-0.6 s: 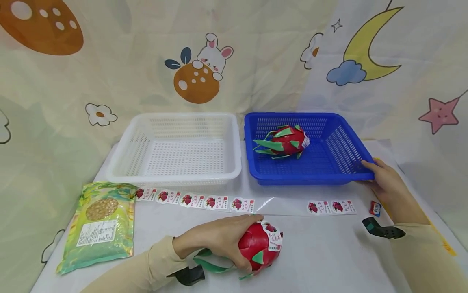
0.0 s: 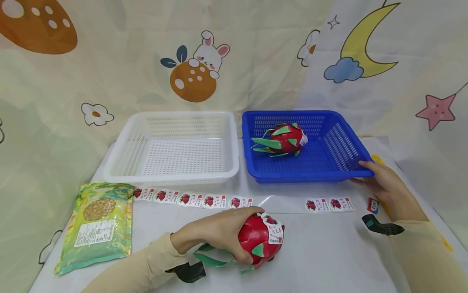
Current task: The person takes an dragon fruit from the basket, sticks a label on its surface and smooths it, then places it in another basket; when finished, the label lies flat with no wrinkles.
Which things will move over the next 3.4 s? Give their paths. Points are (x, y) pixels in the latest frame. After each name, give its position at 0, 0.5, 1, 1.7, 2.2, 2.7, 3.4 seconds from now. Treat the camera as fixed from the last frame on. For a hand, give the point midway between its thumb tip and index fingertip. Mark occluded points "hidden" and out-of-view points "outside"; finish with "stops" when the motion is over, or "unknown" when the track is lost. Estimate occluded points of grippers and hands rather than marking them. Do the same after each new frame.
red dragon fruit with label: (258, 238) (287, 172) (297, 144) (304, 150) (300, 157) (297, 160) (299, 161)
left hand: (262, 238) (290, 172) (301, 140) (311, 146) (308, 154) (304, 157) (298, 153)

